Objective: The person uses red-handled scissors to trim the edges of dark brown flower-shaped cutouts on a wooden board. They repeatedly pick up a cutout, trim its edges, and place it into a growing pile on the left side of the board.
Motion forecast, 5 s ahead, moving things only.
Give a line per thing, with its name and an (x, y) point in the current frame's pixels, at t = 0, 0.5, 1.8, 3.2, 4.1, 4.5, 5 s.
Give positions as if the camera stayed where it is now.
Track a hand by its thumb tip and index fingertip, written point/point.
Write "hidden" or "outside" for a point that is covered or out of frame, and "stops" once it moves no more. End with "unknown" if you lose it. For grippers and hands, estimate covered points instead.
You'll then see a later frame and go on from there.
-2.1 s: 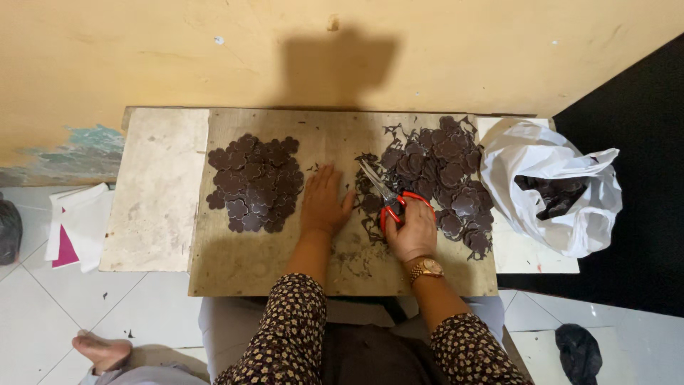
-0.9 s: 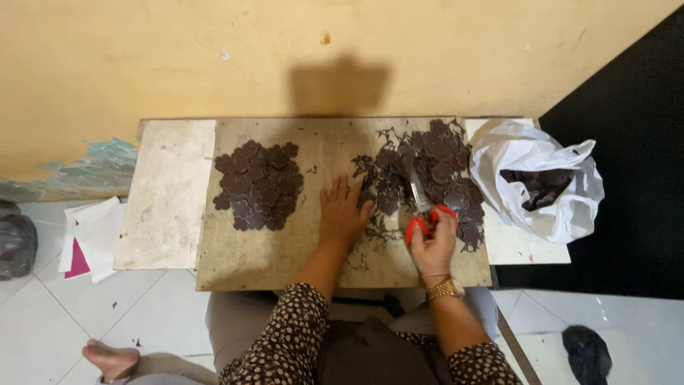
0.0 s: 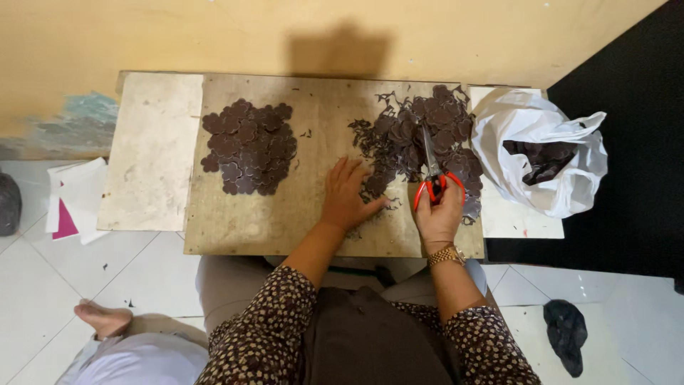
red-handled scissors: (435, 175) (429, 173) (424, 179) (417, 175) (422, 169) (422, 169) (483, 145)
dark brown flower cutout: (369, 189) (367, 182) hidden (330, 168) (364, 141) (388, 116) (414, 143)
left hand: (395, 195)/(375, 163) (381, 177)/(373, 162) (374, 166)/(363, 145) (328, 154)/(315, 147) (363, 129)/(363, 125) (380, 119)/(382, 116) (399, 146)/(405, 147)
right hand: (422, 179)/(444, 163) (419, 179)/(440, 163) (415, 186)/(433, 171) (410, 186)/(428, 169) (413, 180)/(433, 163) (408, 174)/(423, 158) (432, 148)/(453, 144)

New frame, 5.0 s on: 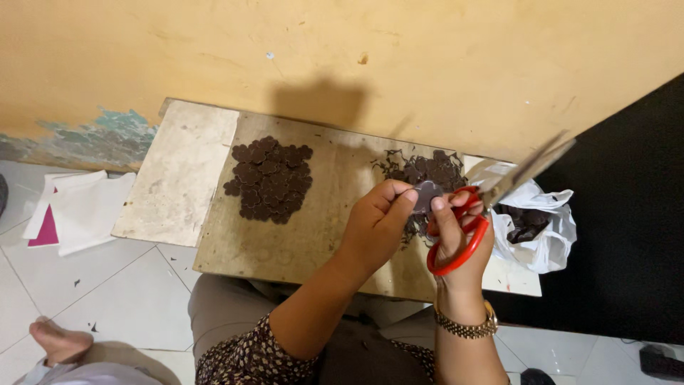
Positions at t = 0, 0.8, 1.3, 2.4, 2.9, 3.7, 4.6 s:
red-handled scissors: (481, 205) (415, 237) (417, 238) (417, 241) (417, 239) (418, 244) (422, 246)
dark brown flower cutout: (425, 197) (410, 187) (413, 189) (418, 191) (412, 190) (415, 201) (419, 205)
left hand: (413, 197)/(417, 199) (407, 198)/(399, 197) (412, 201)/(402, 200) (415, 201)/(406, 204) (409, 200)/(401, 200) (409, 209)/(403, 209) (413, 213)/(408, 214)
right hand: (440, 203)/(456, 202) (394, 246)/(388, 231) (406, 247)/(389, 240) (414, 245)/(383, 242) (416, 248)/(397, 256) (413, 262)/(393, 251) (421, 264)/(393, 250)

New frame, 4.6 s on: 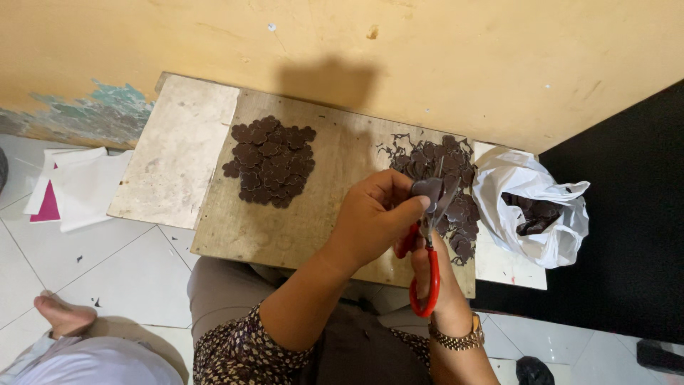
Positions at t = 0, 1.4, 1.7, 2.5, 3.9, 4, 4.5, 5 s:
dark brown flower cutout: (426, 192) (429, 200) (428, 199) (427, 197) (407, 186) stops
left hand: (420, 201)/(415, 201) (428, 202)/(417, 206) (426, 202)/(416, 206) (427, 203)/(423, 206) (415, 191)/(414, 191) (414, 190)/(413, 189) (410, 187)/(415, 178) (411, 194)/(409, 165)
right hand: (426, 255)/(397, 238) (429, 242)/(403, 238) (430, 247)/(398, 235) (421, 244)/(402, 237) (418, 234)/(401, 241) (416, 234)/(402, 242) (424, 234)/(405, 244) (406, 246)/(393, 242)

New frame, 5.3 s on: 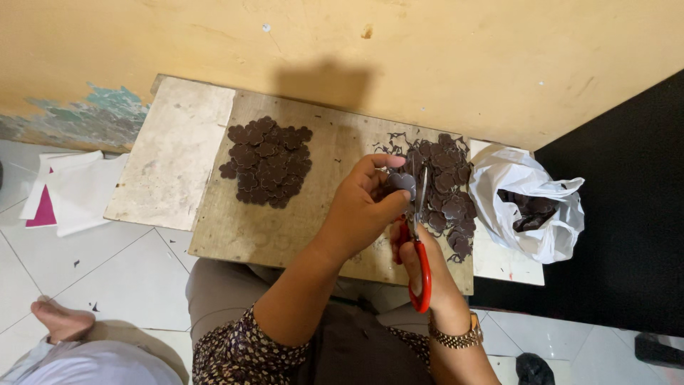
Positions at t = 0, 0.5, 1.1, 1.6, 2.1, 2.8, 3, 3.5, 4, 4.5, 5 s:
dark brown flower cutout: (401, 185) (405, 180) (405, 184) (406, 184) (412, 186) (409, 188) (410, 188) (414, 191) (418, 193) (417, 197) (407, 194)
left hand: (405, 195)/(401, 164) (405, 191)/(397, 159) (407, 195)/(397, 164) (408, 194)/(397, 165) (410, 196)/(401, 166) (408, 199)/(398, 168) (409, 198)/(399, 168) (410, 199)/(406, 188) (416, 199)/(414, 192) (417, 201)/(414, 200) (416, 201)/(413, 200)
right hand: (407, 244)/(392, 243) (411, 248)/(390, 238) (407, 249)/(391, 238) (413, 245)/(399, 250) (419, 245)/(395, 244) (414, 249)/(403, 250) (415, 247)/(405, 252) (419, 256)/(395, 243) (426, 251)/(397, 244) (425, 250)/(397, 243) (417, 249)/(394, 245)

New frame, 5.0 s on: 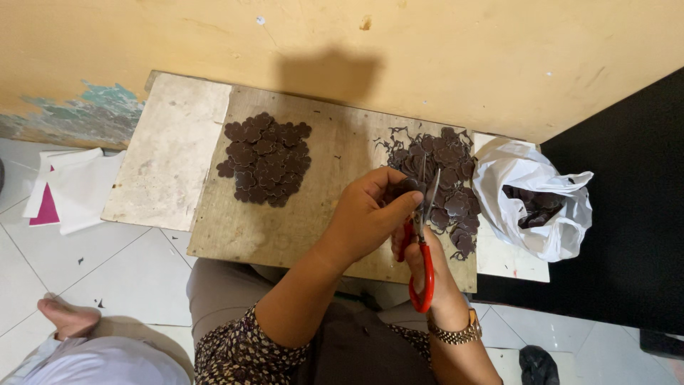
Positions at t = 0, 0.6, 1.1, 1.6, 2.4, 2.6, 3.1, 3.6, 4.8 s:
red-handled scissors: (420, 233) (419, 233) (416, 233) (415, 233) (417, 233) (418, 233) (434, 232) (427, 232) (425, 234)
dark brown flower cutout: (407, 191) (403, 192) (399, 190) (399, 190) (399, 190) (399, 190) (426, 197) (416, 194) (414, 195)
right hand: (418, 247)/(394, 243) (413, 246)/(395, 241) (410, 247)/(392, 243) (408, 249)/(390, 243) (411, 255)/(385, 235) (412, 254)/(389, 236) (428, 247)/(401, 225) (427, 253)/(400, 239) (431, 253)/(390, 237)

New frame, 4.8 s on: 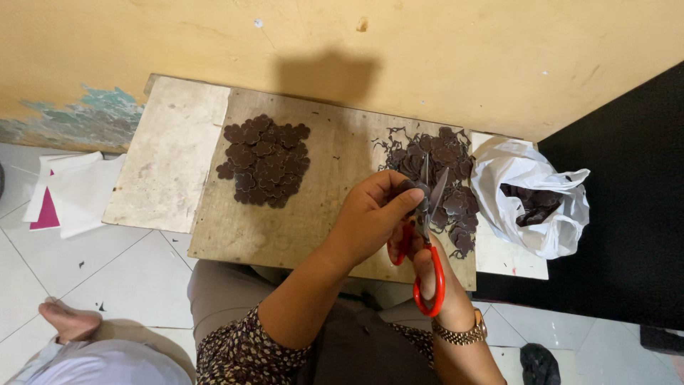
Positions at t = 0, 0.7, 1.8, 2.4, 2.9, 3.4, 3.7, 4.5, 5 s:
red-handled scissors: (424, 235) (453, 223) (448, 224) (452, 233) (439, 229) (436, 231) (437, 234) (436, 236) (446, 234)
dark brown flower cutout: (414, 196) (419, 204) (420, 191) (442, 170) (428, 178) (427, 183) (430, 186) (428, 188) (437, 195)
left hand: (416, 193)/(414, 197) (421, 211)/(421, 208) (418, 197)/(421, 190) (444, 178)/(446, 165) (427, 187)/(421, 173) (424, 193)/(417, 184) (427, 198)/(418, 191) (427, 194)/(421, 186) (439, 205)/(432, 209)
right hand: (430, 254)/(389, 238) (437, 225)/(419, 219) (413, 231)/(418, 223) (426, 243)/(416, 218) (425, 238)/(404, 219) (428, 241)/(399, 226) (426, 243)/(404, 226) (435, 253)/(408, 239) (448, 253)/(405, 237)

